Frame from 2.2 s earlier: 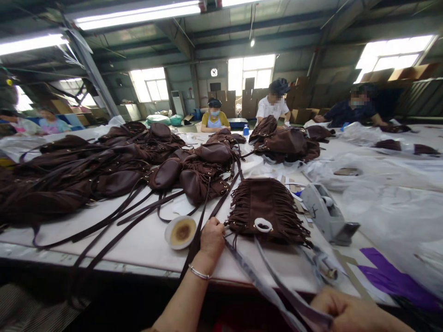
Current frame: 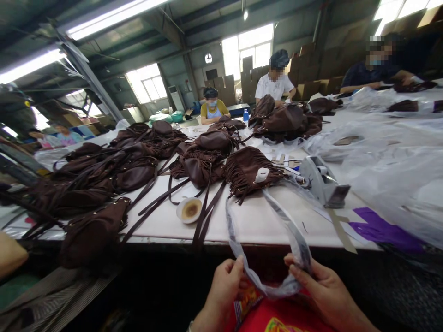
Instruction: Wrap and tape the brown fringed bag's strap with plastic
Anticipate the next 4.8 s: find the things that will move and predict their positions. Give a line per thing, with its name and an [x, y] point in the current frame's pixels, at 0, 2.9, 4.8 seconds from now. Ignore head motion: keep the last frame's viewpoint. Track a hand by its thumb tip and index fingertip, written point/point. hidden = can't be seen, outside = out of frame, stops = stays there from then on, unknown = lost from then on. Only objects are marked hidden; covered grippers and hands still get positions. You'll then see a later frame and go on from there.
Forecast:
plastic-sleeved bag strap: [272, 290] [316, 294] [270, 259]
left hand: [244, 254]/[244, 272] [239, 245]/[227, 228] [294, 260]/[295, 257]
right hand: [292, 268]/[285, 260] [419, 215]/[388, 219] [301, 211]/[290, 211]

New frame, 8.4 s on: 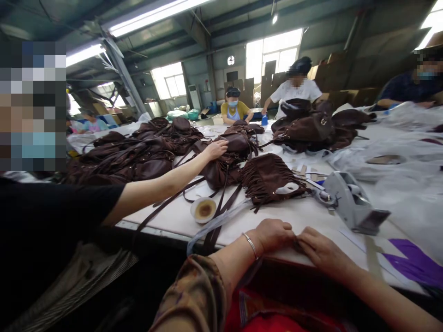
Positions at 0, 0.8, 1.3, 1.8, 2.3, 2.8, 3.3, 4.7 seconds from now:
plastic-sleeved bag strap: [228, 249] [290, 229] [285, 225] [279, 224] [274, 228] [275, 225] [277, 223] [283, 224]
left hand: [290, 240]/[288, 241] [294, 236]/[293, 237] [283, 229]/[285, 232] [278, 231]/[280, 232] [270, 233]/[274, 234] [274, 236]/[278, 232] [272, 227]/[274, 230] [283, 236]/[286, 232]
right hand: [299, 242]/[298, 249] [297, 229]/[295, 231] [289, 222]/[289, 226] [283, 223]/[285, 226] [282, 230]/[278, 228] [280, 226]/[278, 226] [281, 222]/[283, 222] [288, 224]/[288, 227]

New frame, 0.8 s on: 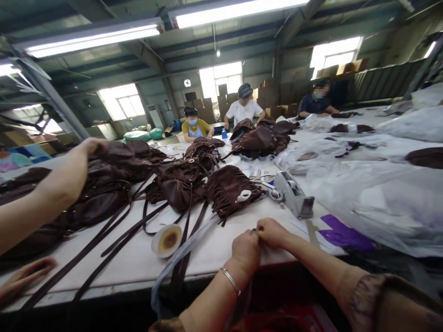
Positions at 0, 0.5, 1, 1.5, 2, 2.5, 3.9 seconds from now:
plastic-sleeved bag strap: [254, 234] [249, 232] [245, 232] [240, 239] [240, 235] [243, 232] [247, 232]
left hand: [257, 241]/[257, 242] [247, 237]/[251, 239] [243, 241]/[246, 241] [237, 246]/[241, 245] [241, 247]/[244, 241] [238, 238]/[241, 240] [248, 244]/[251, 239]
right hand: [259, 233]/[259, 235] [252, 228]/[253, 232] [247, 231]/[250, 232] [247, 238]/[244, 238] [245, 234]/[244, 235] [246, 230]/[249, 229] [252, 230]/[253, 233]

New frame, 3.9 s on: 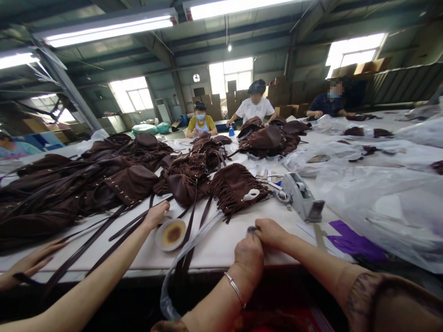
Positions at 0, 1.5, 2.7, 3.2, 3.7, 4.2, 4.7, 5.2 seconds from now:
plastic-sleeved bag strap: [253, 231] [255, 239] [254, 233] [257, 244] [258, 246] [254, 239] [255, 243] [259, 252]
left hand: [253, 244]/[256, 239] [260, 254]/[262, 248] [255, 246]/[258, 244] [248, 253]/[250, 251] [250, 260]/[256, 252] [256, 251]/[259, 250] [253, 252]/[254, 249] [253, 260]/[252, 256]
right hand: [257, 231]/[258, 233] [260, 237]/[262, 240] [259, 232]/[261, 231] [257, 239]/[257, 239] [258, 239]/[258, 239] [262, 235]/[260, 235] [256, 237]/[258, 234] [257, 243]/[256, 244]

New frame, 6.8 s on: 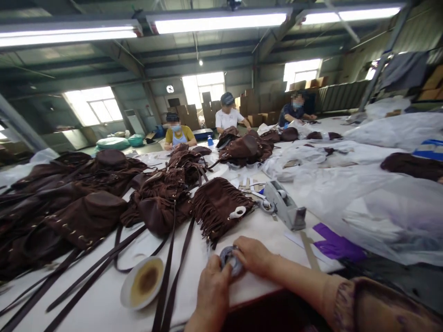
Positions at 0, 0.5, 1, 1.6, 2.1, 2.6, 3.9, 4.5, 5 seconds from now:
plastic-sleeved bag strap: [231, 261] [231, 257] [231, 257] [230, 259] [230, 259] [232, 253] [248, 260] [245, 265] [242, 265]
brown cardboard strip: [309, 251] [314, 251] [300, 246] [285, 239] [276, 244] [264, 252] [242, 264] [238, 270] [231, 270]
brown cardboard strip: hidden [311, 251] [297, 243] [285, 235] [278, 227] [271, 219] stops
left hand: [225, 272]/[232, 268] [230, 269]/[233, 266] [231, 270]/[233, 267] [230, 271]/[233, 268] [228, 273]/[234, 267] [230, 261]/[231, 269] [245, 273]/[253, 278] [246, 281]/[249, 275] [243, 279]/[246, 283]
right hand: [235, 253]/[236, 252] [310, 251]/[316, 249] [314, 255]/[311, 257] [300, 247]/[297, 250] unknown

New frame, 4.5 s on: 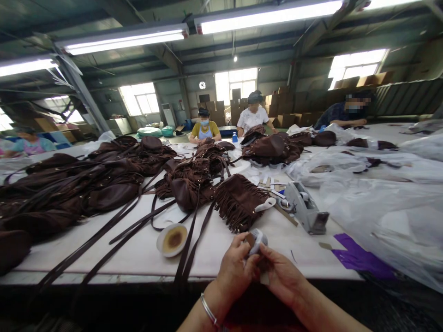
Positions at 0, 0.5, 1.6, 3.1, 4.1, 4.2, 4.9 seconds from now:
plastic-sleeved bag strap: [256, 243] [253, 243] [251, 258] [256, 263] [256, 262] [257, 262] [253, 258]
brown cardboard strip: [251, 241] [246, 240] [253, 248] [261, 265] [261, 265] [261, 266] [255, 264]
right hand: [257, 245]/[253, 247] [255, 261]/[253, 259] [252, 252]/[255, 261] [257, 258]/[253, 260] [256, 258]/[257, 266] [256, 256]/[260, 267] [255, 261]/[260, 270]

